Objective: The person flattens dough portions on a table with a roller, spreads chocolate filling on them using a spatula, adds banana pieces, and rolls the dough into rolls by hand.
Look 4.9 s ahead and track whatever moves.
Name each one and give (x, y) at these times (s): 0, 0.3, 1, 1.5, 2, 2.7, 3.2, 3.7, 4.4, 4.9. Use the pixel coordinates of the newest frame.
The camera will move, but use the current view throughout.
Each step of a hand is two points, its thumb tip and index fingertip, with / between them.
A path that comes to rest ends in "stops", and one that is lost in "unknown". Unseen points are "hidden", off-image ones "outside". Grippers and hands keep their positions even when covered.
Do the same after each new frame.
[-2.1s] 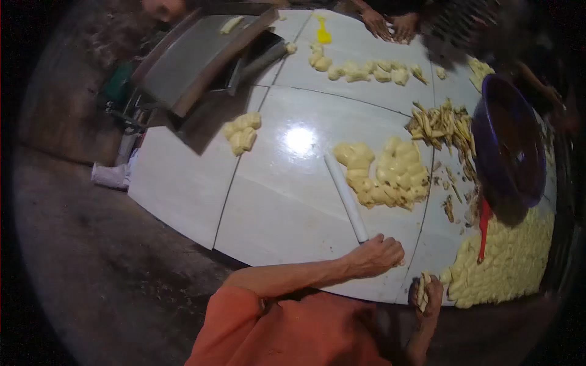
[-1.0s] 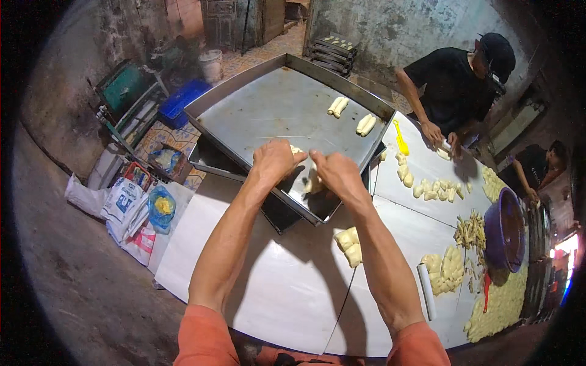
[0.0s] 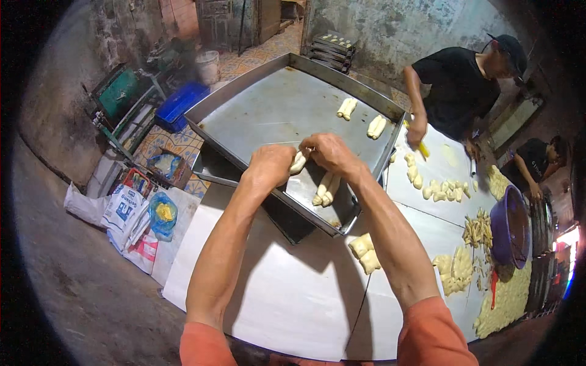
white rolling pin: (438, 291) (438, 291) (438, 291) (438, 291) (438, 291) (438, 291) (438, 291) (435, 283) (422, 277) (420, 269)
clear greasy plastic bag: hidden hidden hidden hidden hidden hidden hidden (191, 330) (449, 331) (412, 331)
left hand: (285, 167)/(287, 158) (275, 165)/(283, 155) (323, 192)/(303, 173) (322, 206)/(303, 182) (261, 317)/(239, 295) (293, 337)/(284, 330) (215, 309)/(211, 304) (189, 349)/(184, 342) (412, 335)/(426, 319) (406, 271)/(424, 268)
right hand: (314, 152)/(302, 144) (317, 149)/(297, 139) (330, 158)/(333, 156) (355, 300)/(357, 288) (391, 343)/(410, 317) (408, 329)/(413, 319) (356, 336)/(355, 331) (431, 293)/(440, 282) (450, 326)/(456, 314) (416, 324)/(429, 310)

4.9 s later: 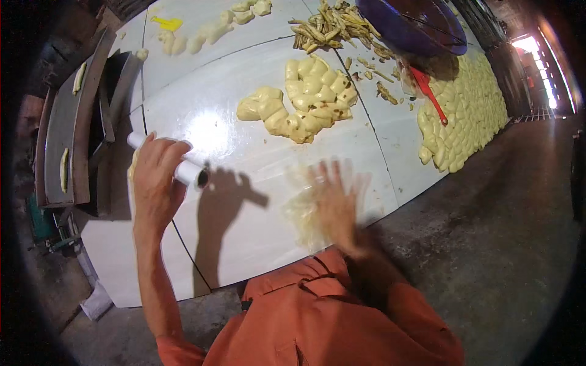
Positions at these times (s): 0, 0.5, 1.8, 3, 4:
white rolling pin: (167, 159) (142, 259) (148, 321) (260, 190) (293, 194)
clear greasy plastic bag: (309, 209) (214, 269) (179, 276) (133, 275) hidden
left hand: (176, 164)/(185, 148) (149, 243)/(144, 232) (150, 318)/(136, 310) (142, 295)/(136, 289) (169, 280)/(162, 281)
right hand: (313, 195)/(317, 168) (224, 248)/(204, 220) (180, 264)/(159, 254) (263, 170)/(268, 170) (254, 170)/(263, 155)

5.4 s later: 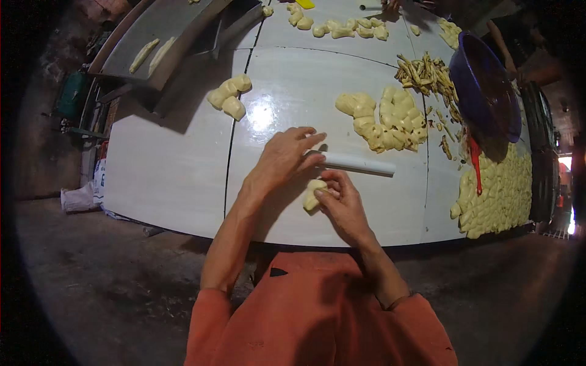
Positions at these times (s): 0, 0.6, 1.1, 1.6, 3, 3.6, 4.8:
white rolling pin: (351, 164) (351, 164) (353, 145) (311, 195) (311, 202) (302, 141) (347, 121)
pale dough portion: (314, 195) (312, 186) (313, 191) (308, 182) (308, 182) (308, 182) (307, 174)
pale dough portion: (233, 108) (233, 108) (233, 108) (233, 108) (233, 108) (233, 108) (221, 100)
left hand: (317, 151)/(319, 135) (317, 218)/(312, 186) (313, 220)/(299, 175) (297, 200)/(283, 169) (302, 211)/(288, 180) (286, 99)/(276, 76) (221, 117)/(221, 92)
right hand: (321, 188)/(323, 174) (300, 230)/(308, 187) (348, 169)/(352, 146) (313, 195)/(311, 170) (328, 206)/(324, 182) (314, 127)/(310, 103) (300, 144)/(298, 135)

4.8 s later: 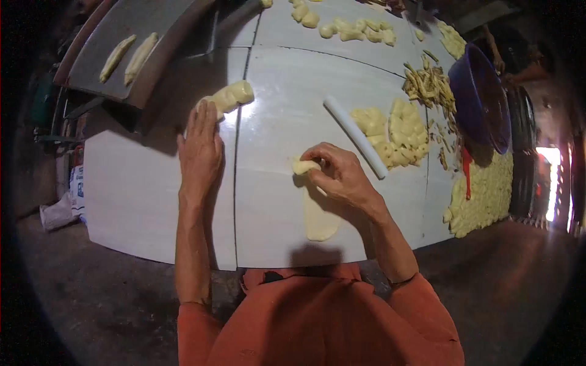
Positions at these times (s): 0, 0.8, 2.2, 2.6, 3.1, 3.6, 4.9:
white rolling pin: (356, 137) (356, 137) (371, 215) (367, 176) (368, 206) (369, 233) (369, 205)
pale dough portion: (211, 113) (361, 215) (366, 211) stops
left hand: (212, 133)/(210, 103) (365, 245)/(359, 215) (361, 215)/(351, 192) (359, 146)/(345, 116) (367, 190)/(359, 160) (368, 242)/(363, 219) (362, 227)/(364, 220)
right hand: (312, 171)/(307, 159) (372, 239)/(372, 207) (386, 208)/(381, 190) (381, 164)/(390, 136) (378, 204)/(378, 181) (380, 234)/(379, 217) (383, 225)/(382, 221)

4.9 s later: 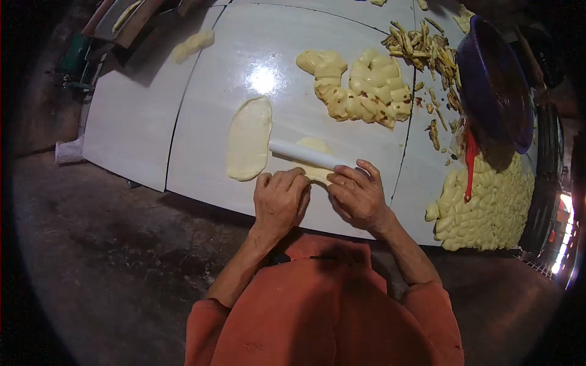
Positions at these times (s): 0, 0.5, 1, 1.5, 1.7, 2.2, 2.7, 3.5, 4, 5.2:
white rolling pin: (318, 159) (319, 158) (318, 178) (319, 130) (321, 139) (330, 190) (391, 157) (394, 153) stops
pale dough portion: hidden hidden hidden hidden hidden (313, 61) (313, 61) (329, 62) (336, 58) (372, 179)
left hand: (305, 185)/(305, 174) (300, 215)/(304, 200) (305, 179)/(298, 151) (305, 70)/(297, 45) (317, 102)/(309, 68) (315, 193)/(309, 159) (302, 178)/(290, 140) (329, 72)/(317, 41) (336, 79)/(319, 33) (368, 215)/(369, 181)
right hand: (334, 190)/(330, 183) (338, 198)/(338, 182) (339, 174)/(337, 147) (327, 100)/(338, 70) (328, 139)/(336, 115) (329, 197)/(327, 164) (390, 174)/(401, 155) (346, 60)/(348, 48) (335, 65)/(337, 65) (361, 215)/(370, 170)

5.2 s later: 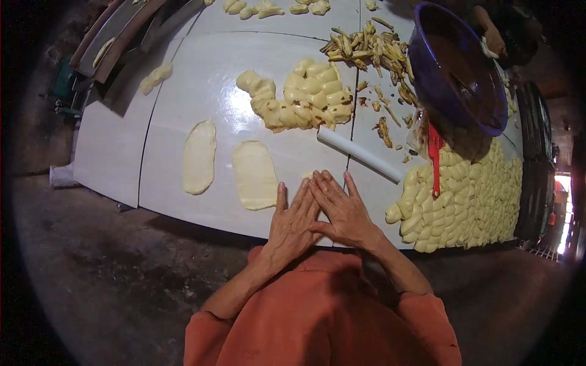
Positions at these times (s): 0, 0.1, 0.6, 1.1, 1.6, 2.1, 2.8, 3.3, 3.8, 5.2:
white rolling pin: (360, 155) (360, 155) (356, 146) (322, 170) (319, 153) (331, 203) (325, 151) (361, 136) stops
pale dough portion: (314, 185) (313, 183) (321, 183) (320, 175) (320, 175) (320, 175) (320, 175) (320, 175) (315, 176) (299, 178)
left hand: (322, 223)/(317, 188) (325, 220)/(315, 182) (330, 230)/(317, 192) (310, 164)/(291, 136) (305, 136)/(287, 97) (328, 208)/(313, 174) (307, 130)/(286, 101) (307, 164)/(296, 132) (331, 222)/(313, 183) (247, 199)/(224, 174)
right hand: (309, 222)/(314, 177) (313, 221)/(318, 175) (362, 160)/(367, 139) (333, 149)/(336, 121) (333, 161)/(334, 136) (338, 204)/(337, 178) (334, 126)/(340, 99) (357, 152)/(362, 129) (323, 226)/(324, 180) (447, 166)/(447, 163)

